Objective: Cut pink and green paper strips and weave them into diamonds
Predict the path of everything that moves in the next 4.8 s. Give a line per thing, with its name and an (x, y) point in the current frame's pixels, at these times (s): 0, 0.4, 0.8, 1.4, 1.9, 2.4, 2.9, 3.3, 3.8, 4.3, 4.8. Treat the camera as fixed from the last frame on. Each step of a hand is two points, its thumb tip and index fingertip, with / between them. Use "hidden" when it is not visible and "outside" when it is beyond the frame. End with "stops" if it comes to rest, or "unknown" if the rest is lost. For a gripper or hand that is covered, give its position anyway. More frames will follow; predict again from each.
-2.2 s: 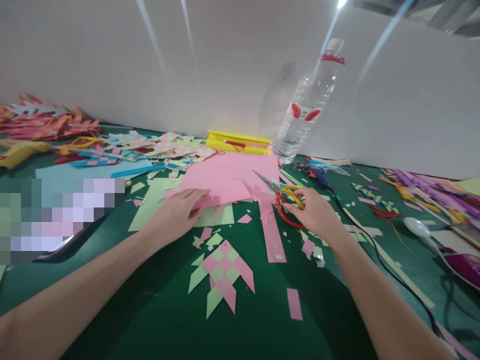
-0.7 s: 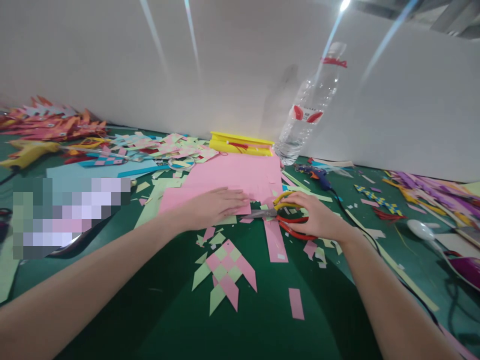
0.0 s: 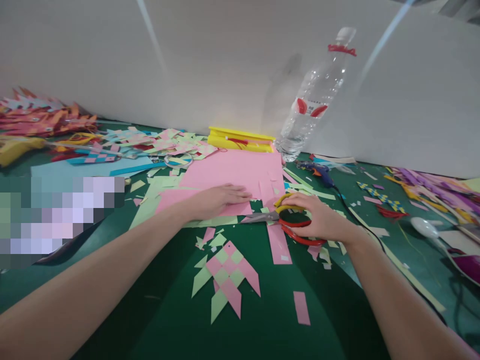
red and yellow scissors: (279, 217) (268, 217) (271, 216) (273, 214) (273, 216) (270, 217) (271, 219) (266, 220) (262, 219) (269, 218) (272, 217)
small pink paper piece: (204, 203) (204, 204) (206, 205) (219, 214) (220, 215) (220, 215) (221, 215) (221, 214) (220, 215) (219, 212) (214, 216)
left hand: (237, 205)/(254, 201) (235, 203)/(253, 200) (235, 202)/(253, 199) (237, 203)/(251, 201) (240, 204)/(251, 201) (239, 203)/(251, 201) (238, 203)/(251, 201) (239, 203)/(251, 202) (238, 204)/(252, 202) (240, 197)/(246, 197) (231, 205)/(244, 201)
right hand: (289, 227)/(277, 210) (278, 228)/(269, 212) (282, 229)/(270, 210) (284, 227)/(275, 205) (284, 226)/(278, 203) (278, 229)/(270, 210) (282, 231)/(272, 213) (275, 232)/(265, 215) (270, 230)/(260, 214) (279, 229)/(267, 213) (281, 227)/(273, 212)

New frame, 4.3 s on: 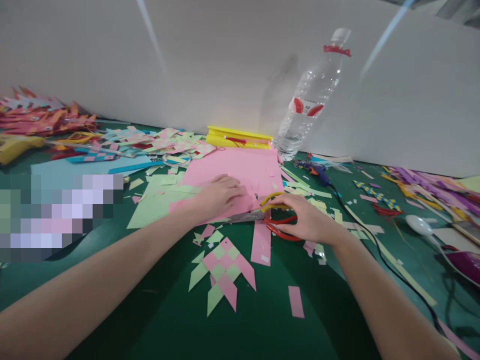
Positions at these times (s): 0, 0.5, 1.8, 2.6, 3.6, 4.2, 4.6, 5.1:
red and yellow scissors: (265, 215) (269, 214) (267, 214) (258, 217) (274, 212) (271, 216) (259, 217) (254, 219)
left hand: (237, 195)/(244, 195) (228, 203)/(241, 199) (231, 202)/(250, 203) (233, 203)/(251, 202) (228, 191)/(237, 190) (229, 193)/(238, 192) (230, 194)/(240, 192) (229, 198)/(246, 196)
right hand: (276, 226)/(264, 211) (277, 224)/(270, 210) (277, 223)/(266, 209) (267, 226)/(258, 212) (282, 225)/(275, 206) (282, 227)/(271, 210) (267, 229)/(260, 209) (263, 228)/(256, 209)

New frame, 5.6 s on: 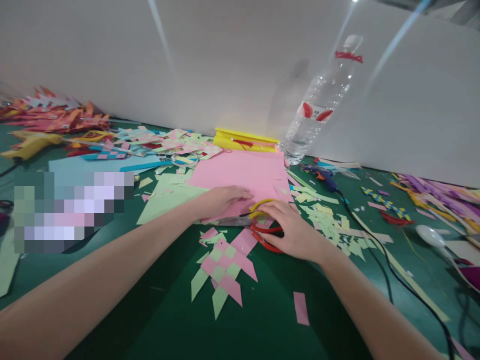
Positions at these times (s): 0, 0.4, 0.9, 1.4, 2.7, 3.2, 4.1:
red and yellow scissors: (253, 221) (251, 222) (249, 227) (274, 211) (262, 228) stops
left hand: (238, 200)/(252, 198) (239, 199)/(253, 198) (234, 194)/(250, 194) (231, 198)/(249, 190) stops
right hand: (261, 233)/(253, 214) (260, 234)/(252, 213) (260, 238)/(252, 217) (280, 227)/(276, 204) (271, 241)/(262, 221) stops

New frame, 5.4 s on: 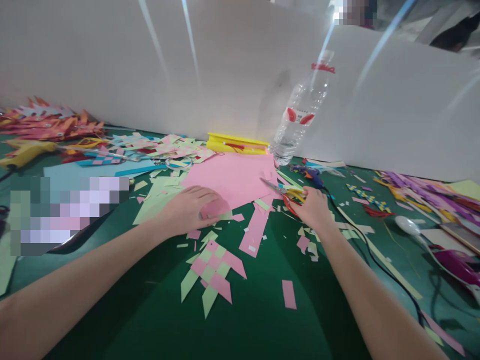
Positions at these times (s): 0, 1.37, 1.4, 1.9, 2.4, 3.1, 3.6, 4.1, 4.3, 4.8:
large pink paper sheet: (233, 176) (233, 176) (233, 176) (228, 183) (267, 180) (228, 188) (217, 183) (206, 190) (205, 190) (197, 187)
left hand: (222, 217)/(221, 200) (213, 217)/(218, 203) (213, 217)/(218, 203) (211, 201)/(210, 198) (197, 185)/(203, 175) (223, 222)/(213, 237) (223, 215)/(225, 207) (220, 212)/(223, 192) (219, 212)/(220, 185) (212, 201)/(211, 177)
right hand: (290, 200)/(301, 190) (241, 205)/(237, 191) (240, 207)/(236, 192) (240, 206)/(234, 197) (261, 180)/(251, 187) (244, 198)/(242, 201) (236, 200)/(234, 201) (229, 210)/(228, 204) (229, 208)/(230, 203) (236, 195)/(235, 197)

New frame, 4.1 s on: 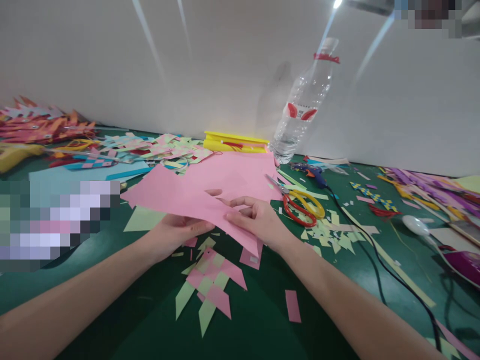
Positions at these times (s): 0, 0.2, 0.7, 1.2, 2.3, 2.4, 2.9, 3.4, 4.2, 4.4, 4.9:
large pink paper sheet: (197, 200) (195, 200) (188, 196) (183, 203) (187, 196) (185, 197) (184, 196) (183, 196) (196, 190) (211, 186) (239, 190)
left hand: (216, 220)/(220, 196) (214, 220)/(216, 189) (206, 208)/(206, 181) (217, 226)/(213, 179) (216, 206)/(213, 208) (216, 205)/(211, 208) (216, 205)/(210, 207) (215, 205)/(208, 207) (192, 187)/(186, 191) (181, 181)/(174, 184) (209, 202)/(204, 204)
right hand: (225, 216)/(226, 208) (225, 215)/(228, 208) (233, 200)/(233, 202) (224, 218)/(225, 218) (229, 210)/(231, 217) (229, 210)/(231, 218) (227, 212)/(233, 220) (226, 212)/(229, 216) (240, 199)/(239, 205) (251, 191)/(249, 197) (238, 203)/(239, 210)

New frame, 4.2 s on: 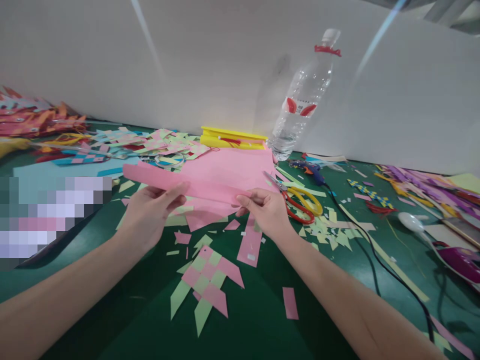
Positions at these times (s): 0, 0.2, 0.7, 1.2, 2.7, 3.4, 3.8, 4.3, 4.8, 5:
large pink paper sheet: (191, 186) (207, 182) (236, 186) (261, 200) (259, 204) (238, 197) (228, 190) (225, 187) (199, 183) (189, 178)
left hand: (187, 183)/(181, 187) (176, 177)/(169, 180) (205, 199)/(200, 201) (220, 217)/(217, 224) (224, 229)/(218, 237) (212, 217)/(203, 224) (198, 200)/(194, 208) (196, 195)/(193, 202) (165, 178)/(158, 185) (193, 186)/(189, 188)
right hand: (237, 195)/(236, 202) (248, 188)/(246, 193) (235, 200)/(237, 207) (225, 206)/(234, 223) (219, 217)/(232, 232) (257, 184)/(258, 199) (256, 184)/(255, 188) (253, 186)/(249, 189) (235, 200)/(237, 206) (228, 203)/(227, 208)

